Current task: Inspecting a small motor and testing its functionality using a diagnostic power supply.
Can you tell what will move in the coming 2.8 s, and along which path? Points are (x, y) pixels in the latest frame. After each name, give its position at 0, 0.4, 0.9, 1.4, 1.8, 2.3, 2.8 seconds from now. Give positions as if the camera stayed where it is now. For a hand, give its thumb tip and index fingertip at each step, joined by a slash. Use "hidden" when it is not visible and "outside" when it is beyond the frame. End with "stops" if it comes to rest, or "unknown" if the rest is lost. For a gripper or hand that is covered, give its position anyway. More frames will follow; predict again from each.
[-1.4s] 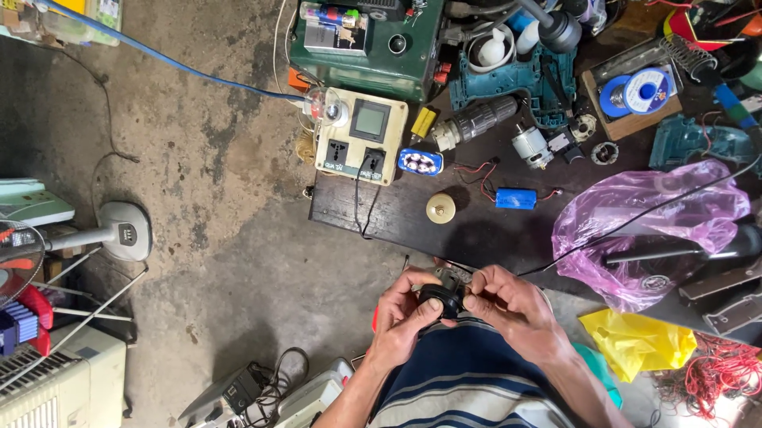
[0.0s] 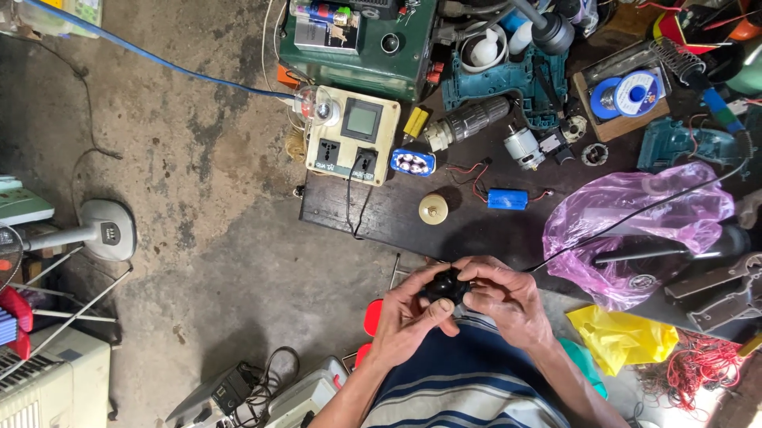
small motor with round black housing: (445, 288) (454, 279) (453, 289) (456, 294) (462, 297) (494, 303) (465, 292)
left hand: (451, 304)/(451, 267) (457, 294)/(449, 270) (452, 315)/(450, 271) (467, 320)/(448, 279) (473, 324)/(453, 283) (498, 335)/(487, 275) (486, 313)/(479, 268)
right hand: (466, 297)/(460, 280) (458, 300)/(459, 259) (463, 303)/(458, 266) (471, 277)/(485, 294) (480, 272)/(496, 301) (475, 298)/(479, 269) (466, 283)/(468, 268)

